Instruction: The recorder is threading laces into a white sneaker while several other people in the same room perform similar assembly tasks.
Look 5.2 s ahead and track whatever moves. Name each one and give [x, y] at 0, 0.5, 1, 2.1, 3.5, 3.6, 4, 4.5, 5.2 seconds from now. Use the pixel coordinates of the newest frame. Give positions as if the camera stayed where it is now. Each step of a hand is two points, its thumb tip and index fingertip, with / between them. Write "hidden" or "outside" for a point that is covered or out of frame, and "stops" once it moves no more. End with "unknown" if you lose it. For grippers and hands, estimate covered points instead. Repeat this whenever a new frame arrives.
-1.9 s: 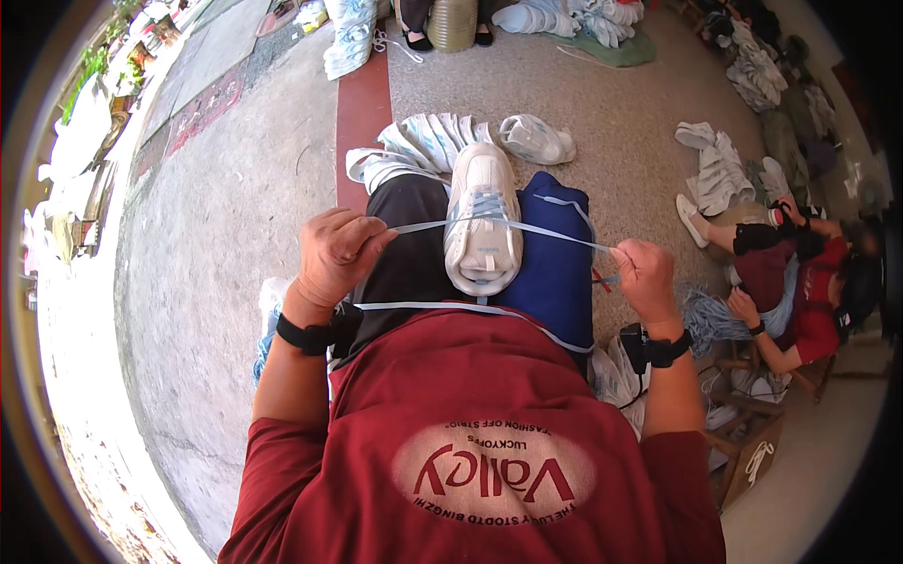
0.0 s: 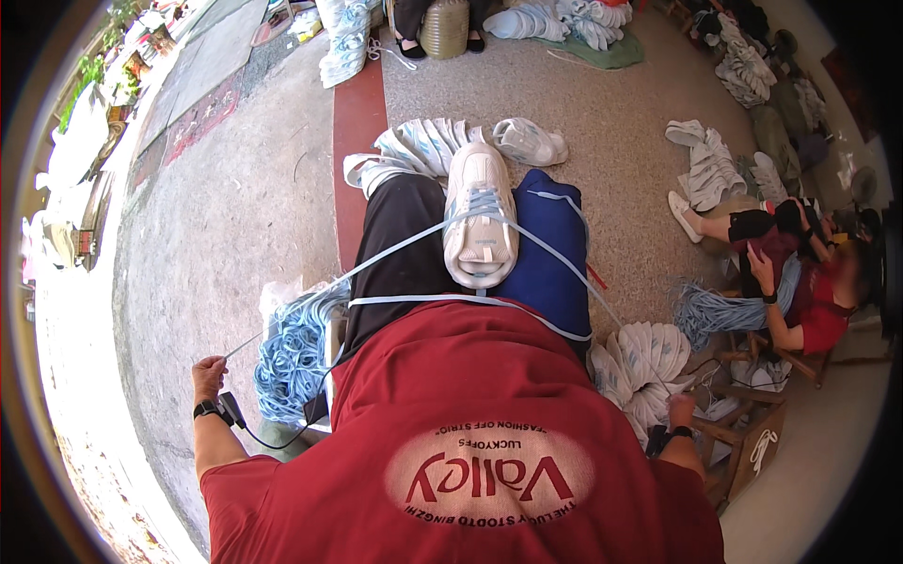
light blue shoelace: [481, 213] [481, 211] [480, 205] [483, 204] [462, 211] [464, 211] [500, 207] [485, 201] [490, 202]
left hand: [226, 359]/[226, 360] [372, 264]/[371, 272] [444, 214]/[438, 219] [458, 204]/[455, 213] [452, 223]/[452, 221] [456, 223]/[457, 218] [482, 216]/[482, 204] [473, 229]/[467, 230] [470, 229]/[467, 231]
right hand: [671, 396]/[667, 399] [573, 275]/[578, 282] [511, 211]/[524, 215] [510, 223]/[513, 225] [464, 223]/[468, 222] [469, 222]/[469, 221] [530, 219]/[536, 217] [500, 228]/[500, 225] [523, 220]/[518, 216]

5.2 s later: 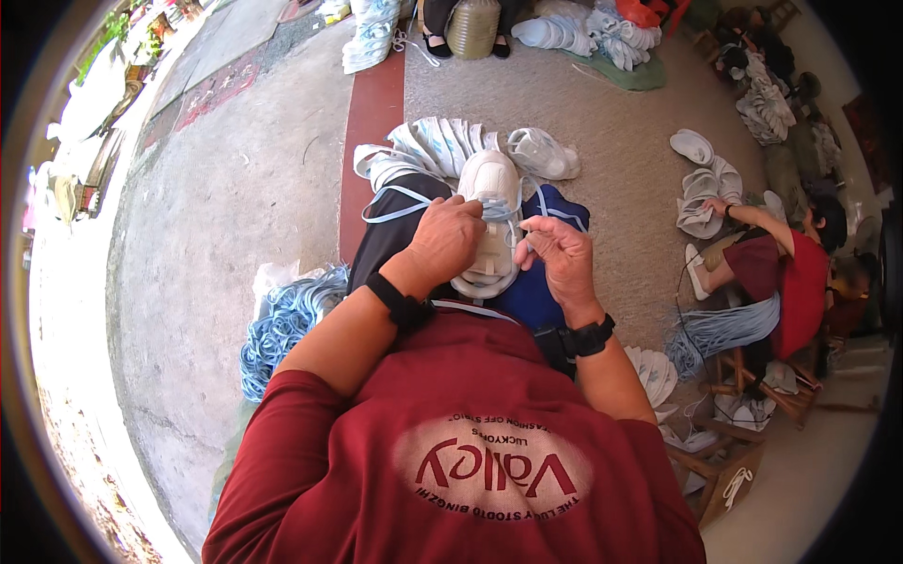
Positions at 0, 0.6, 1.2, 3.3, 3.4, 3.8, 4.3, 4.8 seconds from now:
light blue shoelace: [498, 211] [500, 214] [520, 227] [481, 219] [481, 218] [480, 219] [486, 222] [487, 215]
left hand: [474, 236]/[471, 238] [479, 235]/[477, 233] [499, 230]/[501, 227] [448, 198]/[450, 201] [445, 195]/[447, 199] [288, 186]/[285, 202] [415, 202]/[409, 189] [462, 201]/[464, 202]
right hand: [529, 234]/[524, 230] [549, 239]/[547, 238] [544, 237]/[543, 239] [496, 253]/[496, 247] [495, 253]/[494, 247] [654, 265]/[657, 265] [567, 243]/[568, 248] [516, 216]/[516, 219]

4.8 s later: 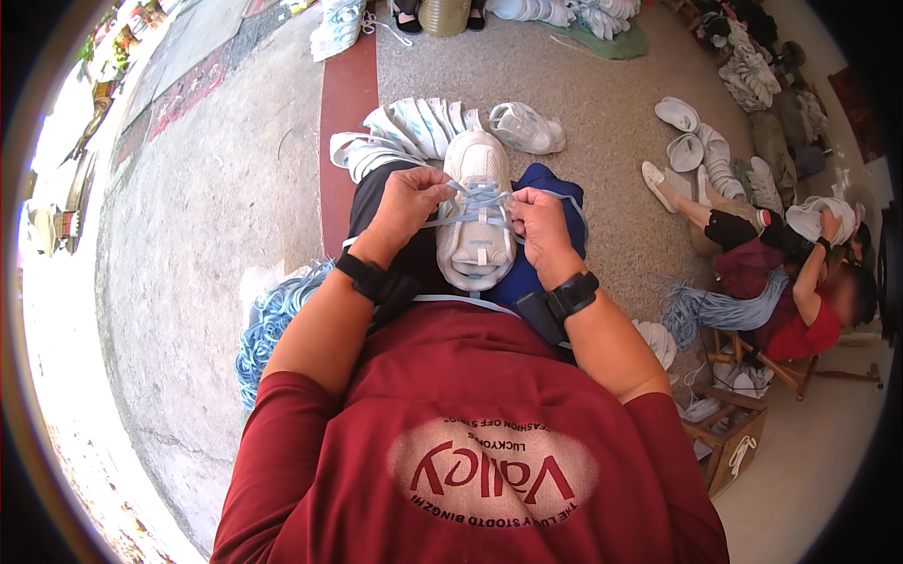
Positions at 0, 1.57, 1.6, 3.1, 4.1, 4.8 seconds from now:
light blue shoelace: [478, 202] [482, 220] [482, 221] [455, 206] [476, 200] [478, 202]
left hand: [450, 189]/[453, 190] [334, 229]/[327, 236] [329, 229]/[322, 238] [227, 328]/[226, 335] [442, 211]/[429, 213] [450, 209]/[444, 219]
right hand: [509, 201]/[509, 204] [620, 252]/[625, 262] [622, 253]/[629, 264] [631, 382]/[633, 386] [497, 217]/[511, 220] [502, 227]/[508, 227]

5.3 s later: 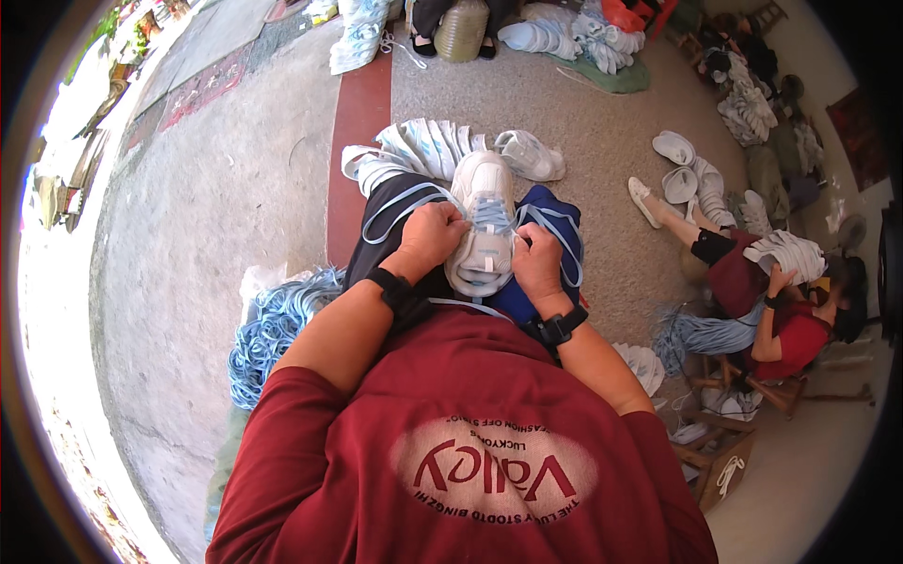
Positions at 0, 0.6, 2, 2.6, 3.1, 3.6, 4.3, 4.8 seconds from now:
left hand: [465, 225]/[457, 227] [473, 243]/[458, 240] [500, 236]/[491, 239] [501, 234]/[497, 233] [429, 239]/[423, 238] [231, 224]/[233, 244] [458, 216]/[454, 215] [464, 221]/[465, 228]
right hand: [517, 240]/[516, 233] [482, 236]/[480, 232] [524, 277]/[527, 283] [513, 257]/[511, 255] [567, 245]/[565, 252] [679, 319]/[677, 327] [518, 222]/[516, 225] [523, 221]/[519, 234]

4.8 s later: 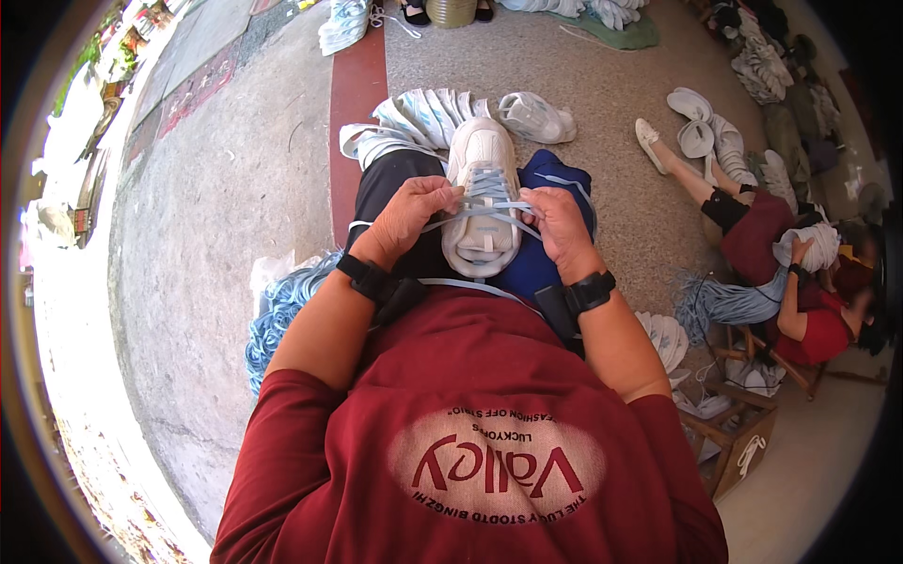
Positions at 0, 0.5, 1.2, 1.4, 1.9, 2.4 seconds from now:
left hand: [458, 195]/[461, 202] [425, 189]/[414, 194] [285, 235]/[285, 233] [245, 266]/[246, 265] [243, 303]/[240, 304] [453, 229]/[449, 228]
right hand: [525, 190]/[521, 204] [577, 209]/[585, 203] [670, 260]/[674, 267] [687, 297]/[688, 303] [674, 323]/[676, 324] [517, 213]/[527, 217]

